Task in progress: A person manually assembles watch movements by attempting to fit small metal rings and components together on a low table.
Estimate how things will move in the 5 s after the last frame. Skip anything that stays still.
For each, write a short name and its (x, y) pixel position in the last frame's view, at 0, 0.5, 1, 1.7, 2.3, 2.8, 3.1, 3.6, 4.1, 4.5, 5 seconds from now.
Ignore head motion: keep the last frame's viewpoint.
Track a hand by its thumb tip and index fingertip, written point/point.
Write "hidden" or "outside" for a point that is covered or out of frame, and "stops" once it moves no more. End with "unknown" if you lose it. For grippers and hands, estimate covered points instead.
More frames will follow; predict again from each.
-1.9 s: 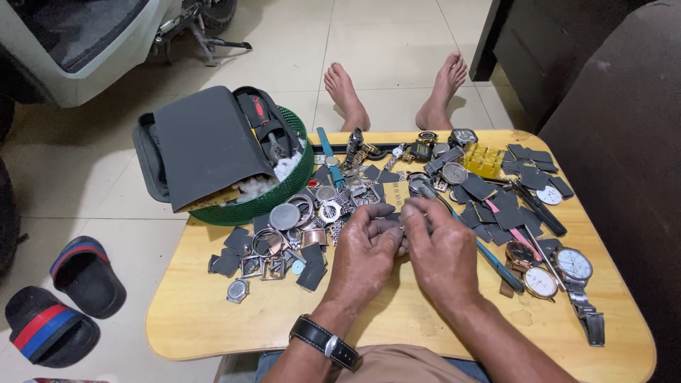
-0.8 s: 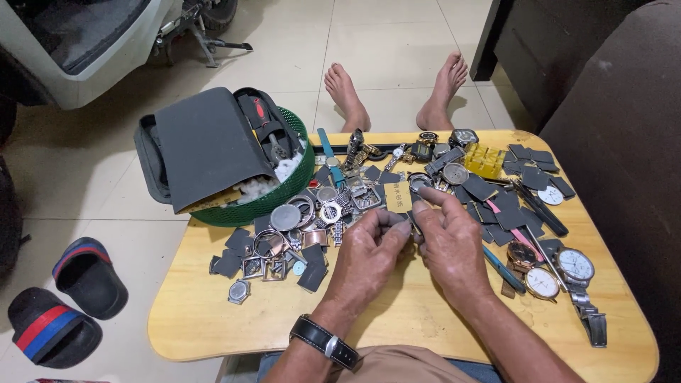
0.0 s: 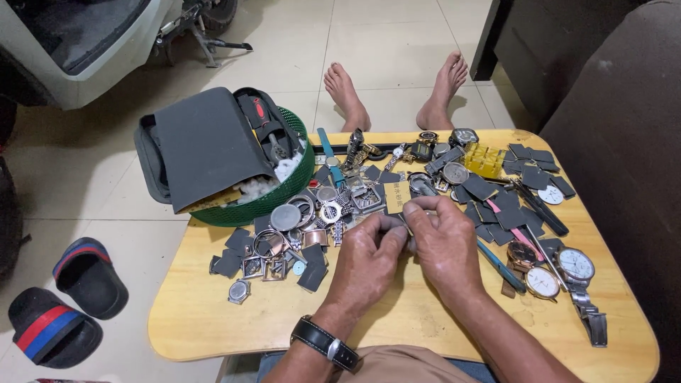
left hand: (403, 233)/(409, 234) (395, 222)/(404, 229) (394, 225)/(403, 225) (394, 223)/(403, 228) (401, 226)/(403, 231) (398, 227)/(399, 230) (401, 229)/(403, 235) (390, 224)/(397, 230) (401, 230)/(404, 238) (395, 223)/(402, 227) (401, 234)/(407, 237)
right hand: (410, 208)/(411, 204) (407, 208)/(407, 203) (413, 201)/(411, 198) (406, 208)/(403, 206) (405, 210)/(397, 215) (411, 208)/(407, 209) (412, 209)/(411, 208) (406, 209)/(403, 209) (412, 202)/(411, 205) stops

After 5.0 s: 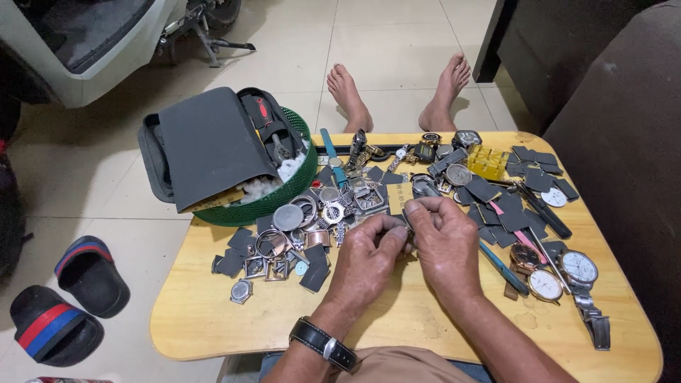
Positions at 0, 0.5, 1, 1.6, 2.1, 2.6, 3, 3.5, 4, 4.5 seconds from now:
left hand: (403, 233)/(409, 236) (392, 225)/(403, 227) (396, 226)/(406, 231) (397, 228)/(407, 232) (394, 229)/(404, 231) (401, 233)/(409, 240) (391, 223)/(402, 230) (401, 226)/(409, 233) (393, 222)/(403, 230) (393, 231)/(405, 228)

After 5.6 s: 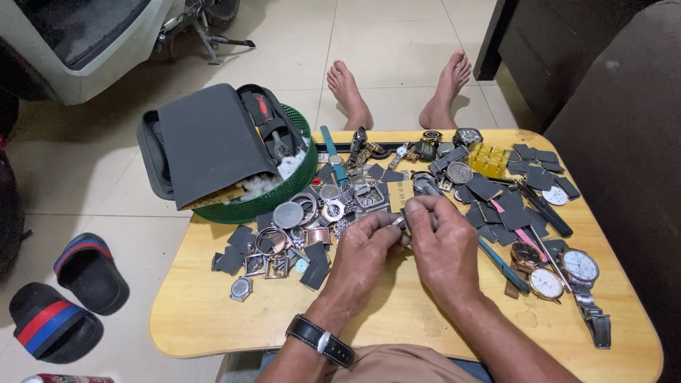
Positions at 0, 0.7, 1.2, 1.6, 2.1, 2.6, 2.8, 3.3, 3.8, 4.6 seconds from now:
left hand: (398, 228)/(410, 225) (401, 225)/(412, 226) (407, 222)/(409, 226) (398, 221)/(405, 223) (405, 232)/(414, 231) (398, 226)/(408, 227) (400, 229)/(409, 231) (395, 226)/(408, 229) (390, 223)/(403, 228) (390, 216)/(403, 226)

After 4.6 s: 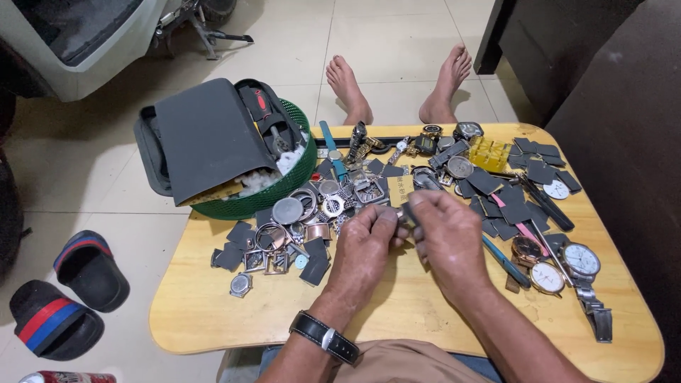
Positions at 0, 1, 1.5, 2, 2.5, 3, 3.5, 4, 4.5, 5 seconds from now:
small round metal watch case: (399, 215) (404, 223) (406, 222) (403, 222) (403, 219) (393, 216) (382, 212) stops
small dark sandpaper piece: (410, 214) (405, 212) (406, 214) (404, 216) (407, 215) (402, 212) (419, 225) (435, 257) (435, 257) hidden
teal and black toothbrush: (486, 242) (486, 242) (486, 242) (486, 242) (486, 242) (486, 242) (486, 242) (474, 214) (438, 221) (424, 224)
left hand: (391, 213)/(404, 222) (396, 218)/(411, 228) (404, 220)/(411, 233) (393, 216)/(408, 225) (397, 221)/(412, 228) (383, 211)/(397, 220) (378, 198)/(382, 214) (366, 205)/(384, 205) (375, 203)/(384, 193) (366, 200)/(379, 199)
right hand: (420, 199)/(412, 198) (411, 197)/(406, 197) (410, 198)/(408, 200) (406, 203)/(405, 203) (409, 200)/(408, 200) (403, 200)/(403, 203) (418, 216)/(418, 214) (465, 212)/(481, 206) (433, 215)/(441, 218) (425, 231)/(425, 218)

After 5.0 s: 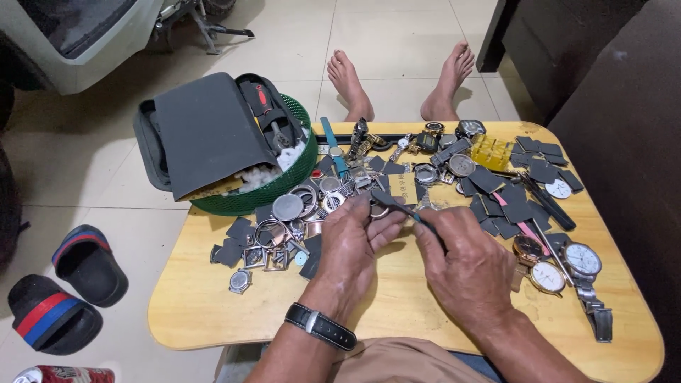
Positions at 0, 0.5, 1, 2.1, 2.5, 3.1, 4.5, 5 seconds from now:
left hand: (365, 197)/(378, 197) (372, 209)/(377, 190) (366, 198)/(393, 208) (359, 197)/(359, 185) (363, 198)/(366, 189) (372, 200)/(377, 188) (358, 195)/(380, 201) (369, 206)/(376, 186)

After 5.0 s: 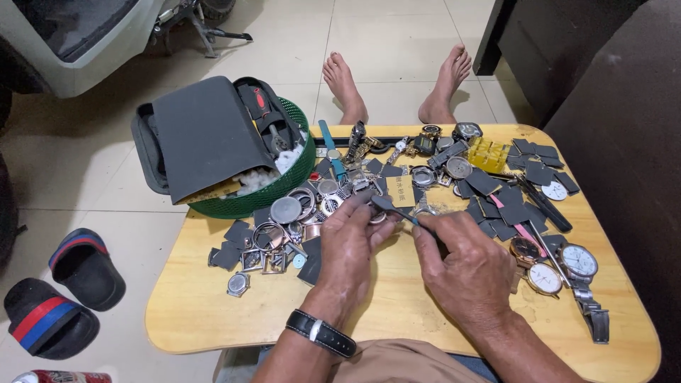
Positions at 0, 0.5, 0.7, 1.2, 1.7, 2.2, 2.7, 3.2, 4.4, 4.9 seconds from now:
small round metal watch case: (376, 213) (368, 206) (367, 213) (359, 214) (375, 215) (372, 214) (367, 224) (362, 234) stops
small dark sandpaper piece: hidden hidden hidden hidden hidden hidden (446, 248) (445, 244) (427, 216) (409, 226)
teal and black toothbrush: (422, 227) (425, 224) (415, 228) (412, 239) (431, 218) (417, 233) (474, 195) (494, 216) stops
thin metal watch case with lugs: (424, 217) (424, 217) (424, 217) (424, 217) (424, 217) (424, 217) (424, 217) (429, 221) (410, 209) (410, 209)
rose gold watch case ring: (268, 236) (268, 236) (268, 236) (268, 236) (268, 236) (268, 236) (268, 236) (268, 236) hidden (408, 235)
left hand: (369, 209)/(375, 189) (360, 202)/(360, 193) (359, 198)/(378, 208) (343, 195)/(371, 199) (370, 204)/(377, 192) (363, 200)/(374, 188) (402, 210)/(401, 189) (429, 209)/(435, 184) (343, 218)/(353, 220) (406, 243)/(410, 242)
right hand: (424, 231)/(424, 222) (428, 228)/(429, 222) (418, 236)/(418, 224) (412, 245)/(410, 239) (434, 225)/(435, 216) (424, 237)/(422, 237) (481, 196)/(478, 186) (442, 255)/(459, 248) (431, 209)/(427, 193) (415, 222)/(416, 212)

